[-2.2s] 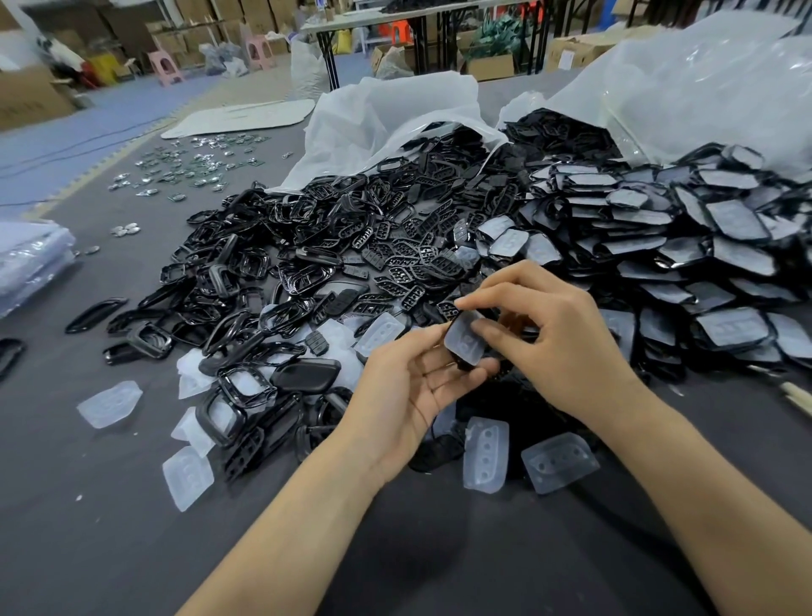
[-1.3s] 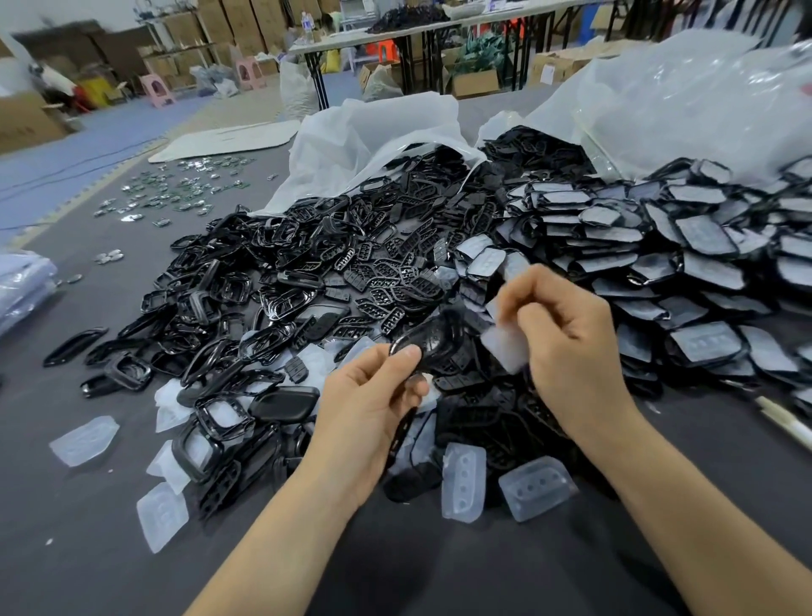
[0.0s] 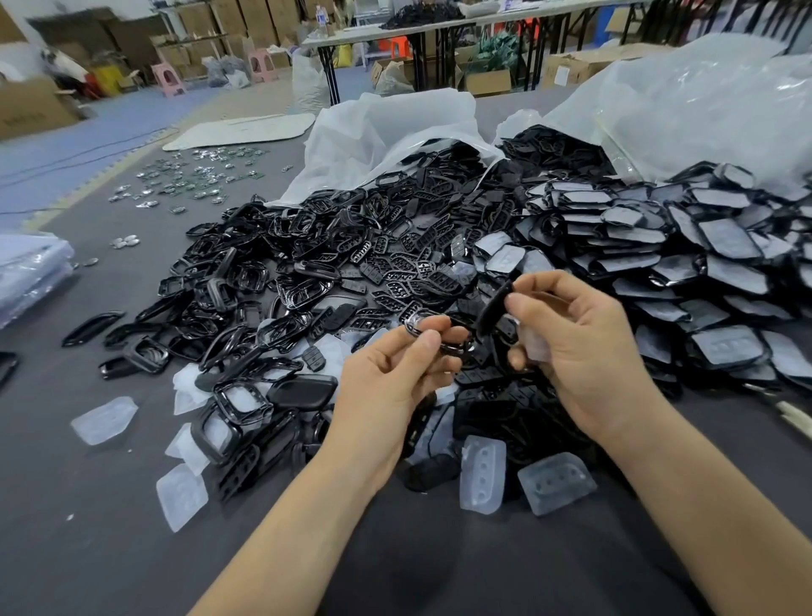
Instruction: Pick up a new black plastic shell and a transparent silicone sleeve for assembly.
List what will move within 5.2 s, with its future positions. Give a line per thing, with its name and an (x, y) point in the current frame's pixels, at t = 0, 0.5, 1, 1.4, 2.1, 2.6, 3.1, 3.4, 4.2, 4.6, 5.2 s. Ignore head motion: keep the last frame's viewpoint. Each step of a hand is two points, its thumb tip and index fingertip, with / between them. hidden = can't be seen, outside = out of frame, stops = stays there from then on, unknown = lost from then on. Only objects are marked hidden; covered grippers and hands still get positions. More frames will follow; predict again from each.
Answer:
translucent silicone sleeve: (534, 340) (521, 361) (516, 369) (512, 372) (498, 385) (494, 390) (501, 381) (501, 383) (490, 334) (477, 348) (477, 356)
glossy black plastic shell frame: (438, 334) (432, 351) (450, 361) (460, 366) (459, 366) (453, 362) (462, 358) (461, 361) (449, 355) (448, 360) (452, 350)
black plastic button insert: (492, 310) (474, 337) (469, 350) (470, 355) (465, 364) (460, 363) (467, 358) (466, 361) (451, 355) (452, 352) (453, 347)
left hand: (438, 335)/(453, 324) (410, 310)/(443, 334) (432, 326)/(456, 330) (438, 334)/(475, 327) (443, 338)/(472, 325) (449, 364)/(465, 327) (461, 371)/(475, 334) (460, 373)/(474, 330) (448, 358)/(467, 319) (448, 361)/(466, 339) (448, 362)/(463, 323)
right hand: (500, 300)/(508, 297) (475, 325)/(482, 322) (465, 327)/(472, 331) (465, 331)/(470, 333) (460, 332)/(464, 336) (453, 336)/(461, 338) (463, 330)/(465, 337) (465, 332)/(469, 344) (487, 341)/(490, 290) (486, 345)/(476, 301) (482, 343)/(479, 301)

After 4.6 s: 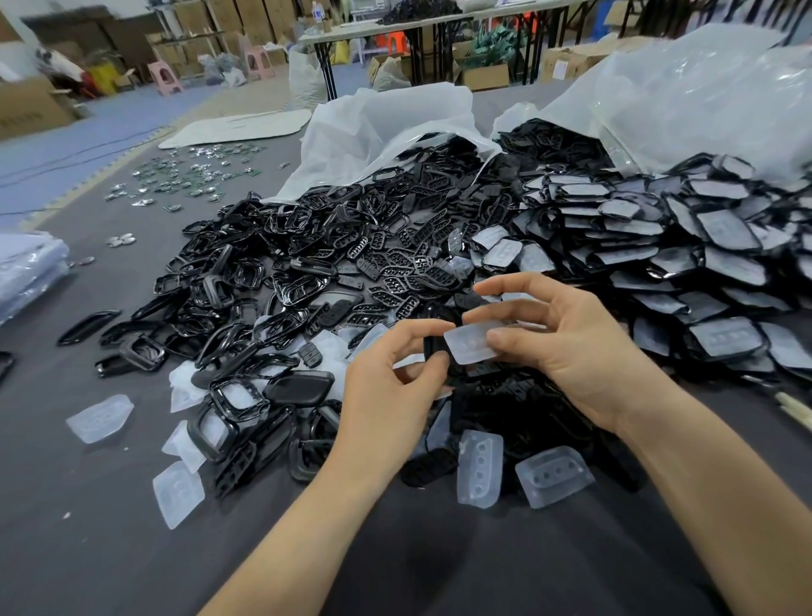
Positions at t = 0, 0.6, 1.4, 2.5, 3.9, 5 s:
translucent silicone sleeve: (473, 342) (473, 349) (466, 353) (467, 357) (475, 357) (473, 361)
glossy black plastic shell frame: (444, 353) (448, 343) (457, 347) (469, 359) stops
left hand: (445, 355)/(462, 332) (445, 356)/(459, 316) (447, 361)/(454, 312) (460, 364)/(490, 323) (449, 359)/(481, 321) (443, 359)/(478, 337)
right hand: (483, 338)/(472, 294) (478, 336)/(475, 293) (463, 330)/(470, 316) (465, 338)/(465, 320) (469, 323)/(469, 320) (472, 332)/(478, 330)

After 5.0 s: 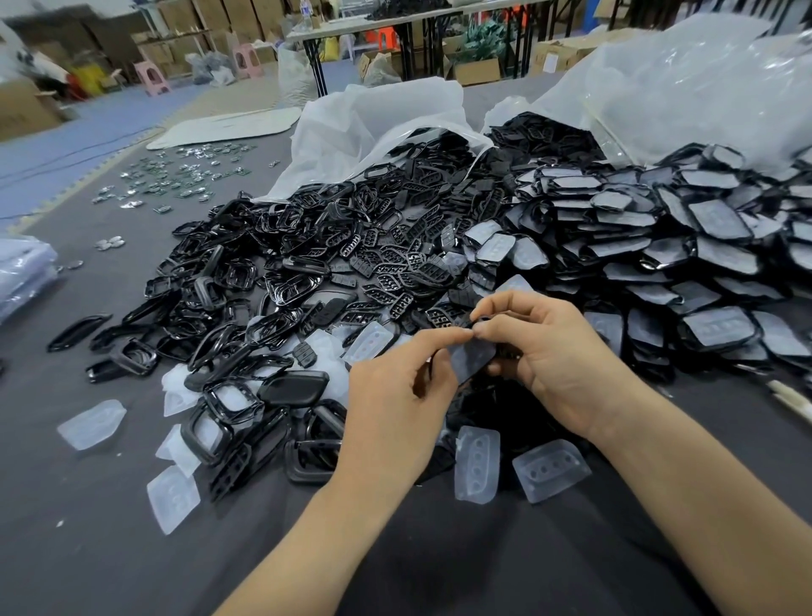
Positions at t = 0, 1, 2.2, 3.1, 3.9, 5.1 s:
translucent silicone sleeve: (469, 357) (459, 342) (455, 342) (456, 348) (449, 342) (420, 359)
glossy black plastic shell frame: (469, 357) (459, 342) (455, 344) (456, 348) (447, 343) (420, 357)
left hand: (439, 355)/(473, 332) (428, 345)/(452, 332) (419, 336)/(458, 339) (451, 347)/(461, 321) (449, 333)/(454, 328) (436, 348)/(428, 354)
right hand: (467, 328)/(474, 325) (475, 326)/(460, 314) (464, 341)/(464, 316) (462, 329)/(459, 332) (465, 320)/(457, 329) (442, 350)/(443, 357)

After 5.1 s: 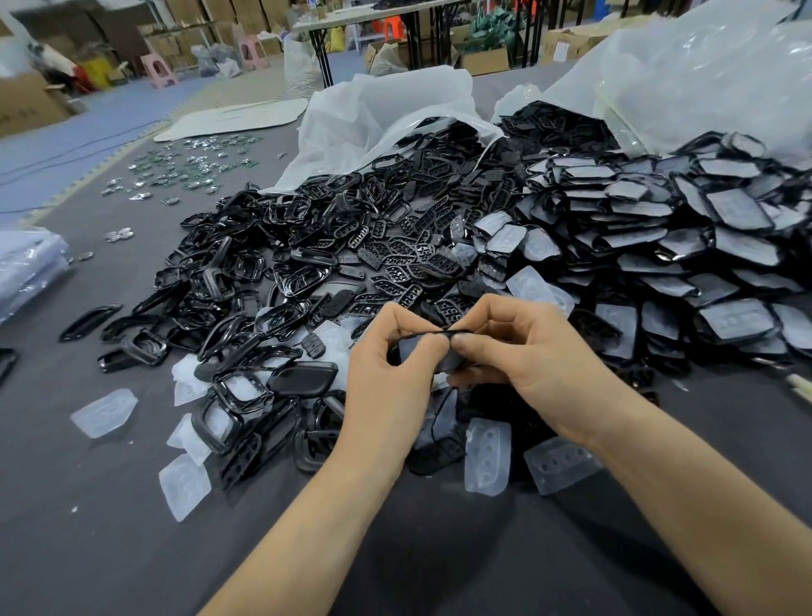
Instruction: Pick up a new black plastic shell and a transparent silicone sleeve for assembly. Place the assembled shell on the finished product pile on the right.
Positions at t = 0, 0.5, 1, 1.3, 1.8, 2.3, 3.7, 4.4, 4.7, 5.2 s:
translucent silicone sleeve: (429, 351) (433, 352) (425, 348) (426, 346) (453, 313) hidden (499, 314) (684, 292) outside hidden
glossy black plastic shell frame: (429, 349) (430, 352) (425, 347) (426, 346) (453, 314) (455, 316) (496, 319) (683, 294) outside hidden
left hand: (444, 340)/(437, 346) (417, 342)/(439, 348) (443, 343)/(437, 349) (446, 341)/(431, 347) (440, 308)/(447, 313) (441, 329)/(444, 290) (463, 339)/(485, 283) (466, 364)/(482, 296) (462, 378)/(484, 347) (450, 375)/(474, 353)
right hand: (451, 343)/(452, 349) (448, 346)/(454, 352) (449, 341)/(454, 347) (449, 343)/(453, 347) (472, 310)/(466, 305) (495, 302)/(482, 285) (510, 272)/(484, 294) (696, 272)/(699, 267) outside outside

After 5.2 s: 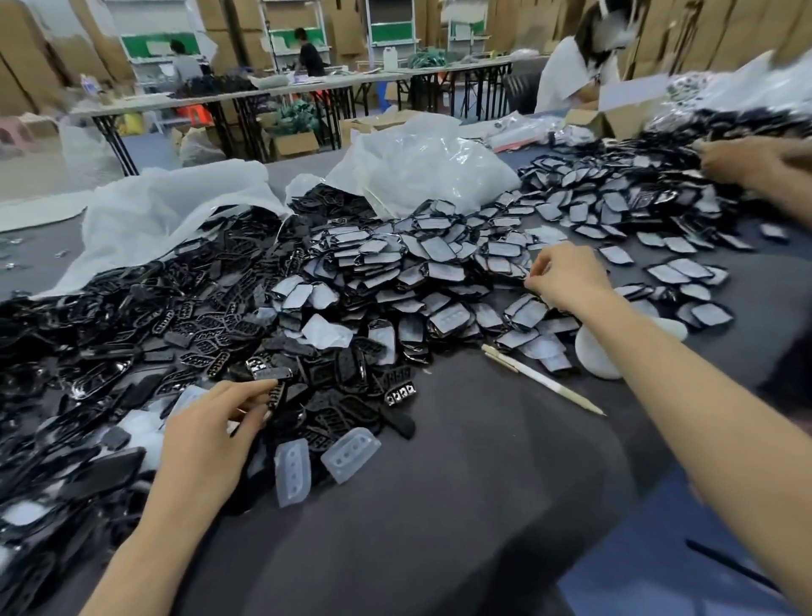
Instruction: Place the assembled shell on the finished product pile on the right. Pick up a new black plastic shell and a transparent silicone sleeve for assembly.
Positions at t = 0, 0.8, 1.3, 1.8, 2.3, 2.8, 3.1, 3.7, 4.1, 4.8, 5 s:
glossy black plastic shell frame: hidden hidden (78, 411) (200, 336) (237, 341) (253, 360) (242, 359) (245, 343) (254, 333) (265, 338) (266, 339)
black plastic button insert: hidden hidden (272, 340) (267, 337) (270, 335) (292, 337) (290, 341) (266, 344) stops
left hand: (263, 417)/(278, 392) (172, 407)/(176, 399) (75, 416)/(58, 399) (193, 341)/(210, 335) (228, 364)/(235, 340) (224, 370)/(228, 326) (220, 355)/(191, 315) (236, 354)/(227, 329) (257, 365)/(248, 334) stops
right hand: (529, 281)/(530, 283) (258, 367)/(259, 360) (280, 342)/(259, 329) (267, 336)/(260, 327) (274, 331)/(268, 324) (285, 321)/(282, 322) (283, 325)/(281, 326) (265, 332)/(263, 331) (274, 326)/(279, 332) (281, 322)/(265, 327) (269, 340)/(272, 333)

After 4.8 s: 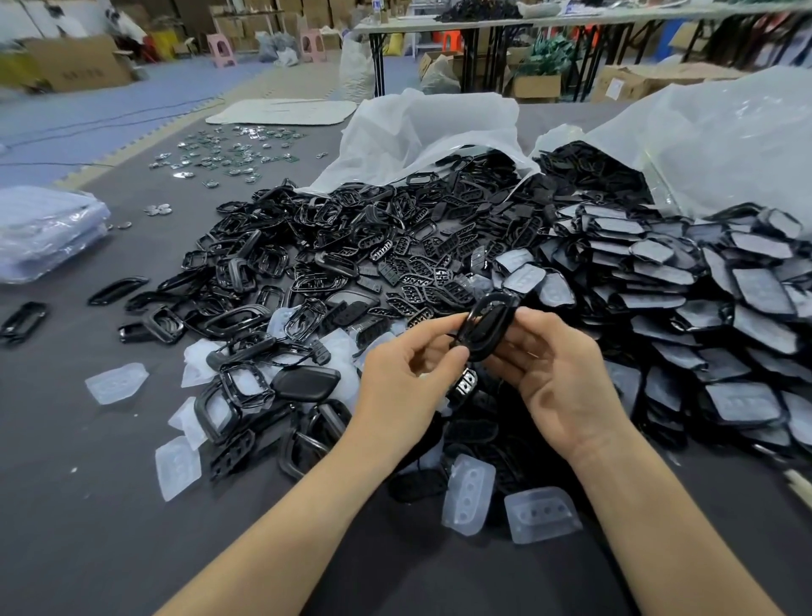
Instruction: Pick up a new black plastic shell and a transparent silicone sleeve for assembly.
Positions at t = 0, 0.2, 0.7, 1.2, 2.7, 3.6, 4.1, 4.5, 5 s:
glossy black plastic shell frame: (486, 325) (486, 326) (492, 337) (492, 330) (477, 323) (457, 341) (467, 341) (471, 338) (478, 344)
black plastic button insert: (488, 326) (489, 327) (495, 335) (494, 329) (479, 325) (460, 341) (470, 341) (474, 338) (480, 344)
left hand: (463, 348)/(478, 315) (462, 349)/(478, 313) (468, 356)/(487, 312) (467, 352)/(481, 316) (442, 332)/(454, 310) (448, 336)/(449, 317) (457, 355)/(469, 319) (456, 348)/(470, 313) (452, 352)/(474, 309)
right hand: (509, 312)/(491, 312) (488, 328)/(494, 321) (486, 332)/(497, 321) (485, 331)/(493, 320) (494, 336)/(496, 318) (457, 344)/(456, 335) (469, 339)/(464, 339) (469, 337)/(468, 338) (475, 332)/(476, 336)

